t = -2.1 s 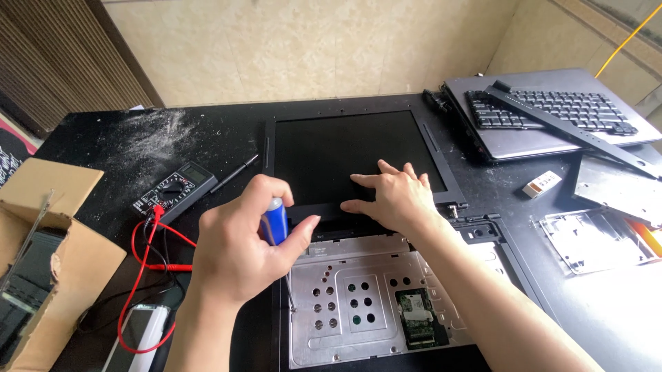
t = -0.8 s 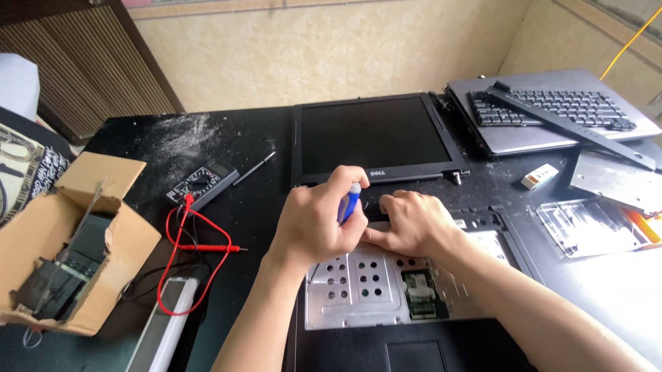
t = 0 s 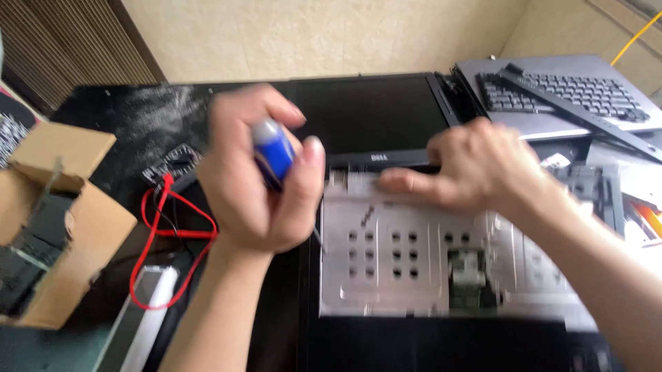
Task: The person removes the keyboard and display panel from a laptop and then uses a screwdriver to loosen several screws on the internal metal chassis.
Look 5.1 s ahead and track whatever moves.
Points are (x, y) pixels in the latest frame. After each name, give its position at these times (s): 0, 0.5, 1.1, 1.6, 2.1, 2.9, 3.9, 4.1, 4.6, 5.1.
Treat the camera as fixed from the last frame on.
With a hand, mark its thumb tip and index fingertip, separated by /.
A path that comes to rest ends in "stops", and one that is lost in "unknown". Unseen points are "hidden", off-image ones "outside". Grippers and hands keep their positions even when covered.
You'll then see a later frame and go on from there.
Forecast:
blue-handled screwdriver: (277, 163) (321, 167) (314, 162) (320, 152) (322, 161) (308, 152) (264, 160) (264, 162) (269, 165) (303, 156)
laptop base with exposed metal chassis: (468, 305) (445, 269) (426, 272) stops
left hand: (310, 139)/(291, 117) (332, 172)/(332, 143) (352, 167)/(326, 136) (325, 152)/(342, 119) (340, 157)/(344, 122) (327, 148)/(320, 106) (235, 122)/(231, 92) (233, 122)/(231, 92) (244, 124)/(237, 95) (320, 148)/(312, 119)
right hand: (384, 176)/(458, 180) (372, 177)/(424, 188) (316, 224)/(323, 148) (315, 190)/(304, 173) (319, 194)/(309, 189) (314, 196)/(306, 174) (325, 228)/(316, 217) (328, 225)/(311, 219) (332, 238)/(332, 227) (334, 261)/(334, 237)

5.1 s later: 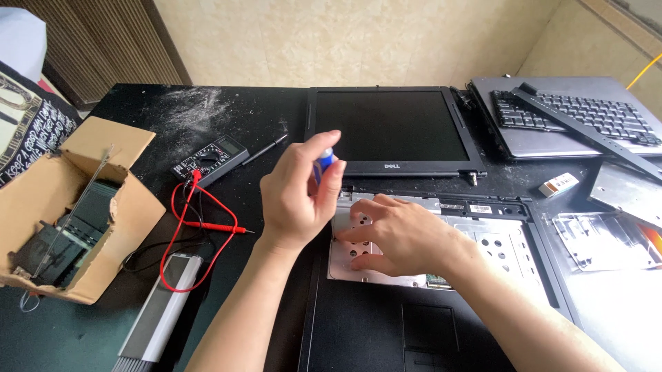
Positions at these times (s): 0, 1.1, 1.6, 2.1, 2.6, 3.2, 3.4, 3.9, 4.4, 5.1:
blue-handled screwdriver: (325, 165) (332, 177) (321, 177) (324, 172) (306, 172) (333, 174) stops
left hand: (341, 159)/(336, 132) (342, 196)/(346, 137) (347, 179)/(324, 145) (346, 178)/(319, 136) (335, 166)/(294, 138) (338, 192)/(338, 137) (344, 183)/(343, 132) (349, 192)/(345, 140) stops

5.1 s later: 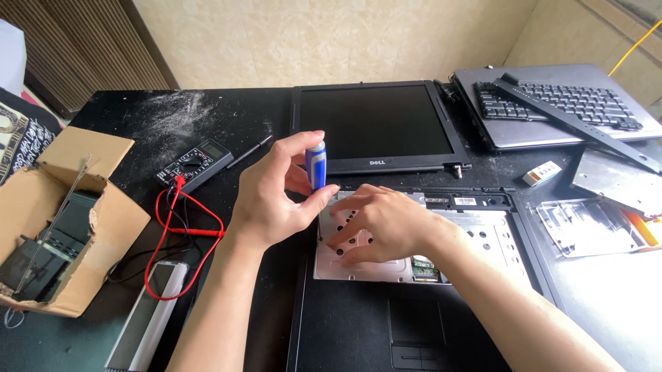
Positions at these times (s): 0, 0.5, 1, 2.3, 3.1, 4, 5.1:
blue-handled screwdriver: (317, 174) (312, 181) (316, 179) (314, 176) (273, 163) (304, 179) (304, 183)
left hand: (333, 188)/(320, 134) (337, 191)/(314, 143) (339, 193)/(320, 136) (335, 173)/(316, 132) (290, 151)/(272, 126) (327, 171)/(308, 148) (326, 170)/(310, 151)
right hand: (339, 265)/(334, 247) (334, 218)/(334, 215) (332, 219)/(337, 213) (309, 205)/(307, 203) (322, 235)/(325, 234) (328, 266)/(335, 238) (327, 265)/(329, 237)

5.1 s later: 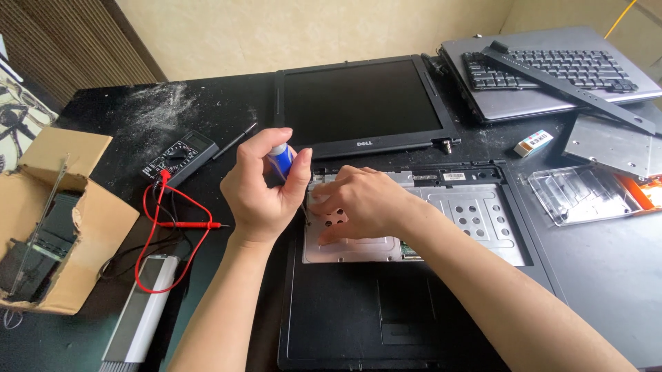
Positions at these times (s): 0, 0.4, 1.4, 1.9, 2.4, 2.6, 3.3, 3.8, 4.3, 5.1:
blue-handled screwdriver: (283, 165) (300, 157) (287, 163) (283, 165) (299, 168) (300, 158) (289, 164) (293, 167) (284, 157) (304, 156)
left hand: (305, 150)/(285, 131) (311, 163)/(306, 118) (300, 175)/(295, 122) (309, 173)/(286, 125) (301, 154)/(311, 124) (312, 157)/(311, 121) (309, 162)/(293, 127) (302, 164)/(297, 125) (305, 158)/(290, 124) (316, 163)/(300, 127)
right hand: (317, 247)/(318, 220) (317, 249)/(317, 221) (313, 249)/(313, 223) (309, 241)/(309, 214) (298, 193)/(299, 170) (300, 192)/(292, 164) (288, 198)/(286, 168) (289, 192)/(287, 171) (293, 188)/(296, 172) (296, 189)/(285, 165)

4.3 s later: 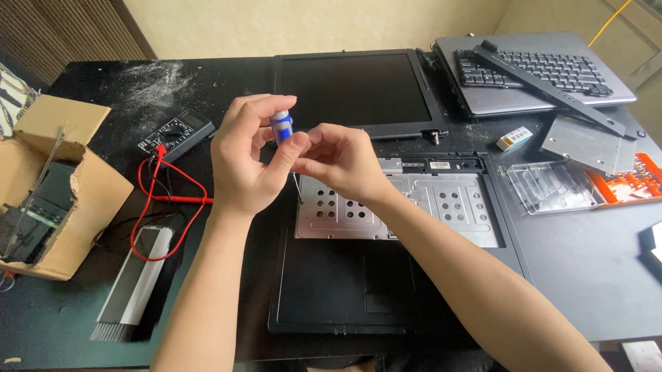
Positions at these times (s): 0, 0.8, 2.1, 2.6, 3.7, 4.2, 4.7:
blue-handled screwdriver: (283, 135) (304, 134) (289, 142) (285, 135) (244, 128) (300, 161) (333, 196)
left hand: (306, 136)/(293, 100) (316, 141)/(303, 104) (314, 144)/(294, 102) (305, 140)/(275, 91) (255, 118)/(200, 83) (320, 167)/(298, 117) (356, 207)/(352, 169)
right hand: (290, 168)/(294, 153) (295, 166)/(284, 143) (295, 172)/(297, 163) (309, 209)/(304, 184) (537, 185)/(559, 184) (349, 210)/(338, 185) (345, 203)/(338, 174)

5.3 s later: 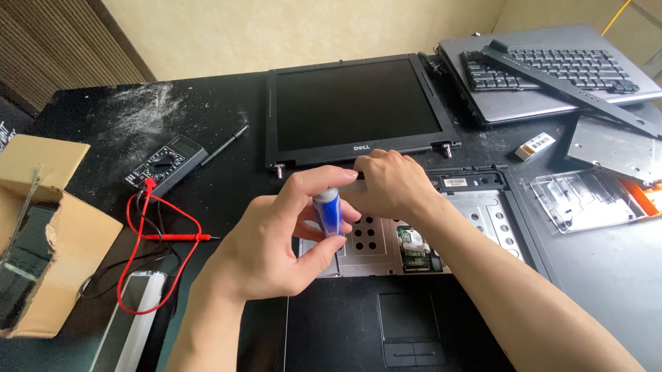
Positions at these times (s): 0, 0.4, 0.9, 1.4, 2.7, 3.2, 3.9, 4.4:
blue-handled screwdriver: (330, 219) (330, 227) (333, 228) (334, 213) (333, 234) (329, 214) (321, 209) (326, 208)
left hand: (341, 242)/(347, 180) (339, 249)/(352, 195) (359, 245)/(351, 200) (346, 227)/(350, 181) (368, 269)/(363, 207) (359, 251)/(357, 196) (326, 216)/(338, 173) (335, 221)/(340, 177)
right hand: (356, 184)/(369, 185) (360, 200)/(363, 173) (339, 174)/(339, 159) (337, 264)/(330, 235) (344, 267)/(303, 155) (339, 255)/(299, 170) (329, 231)/(303, 152) (334, 234)/(302, 177)

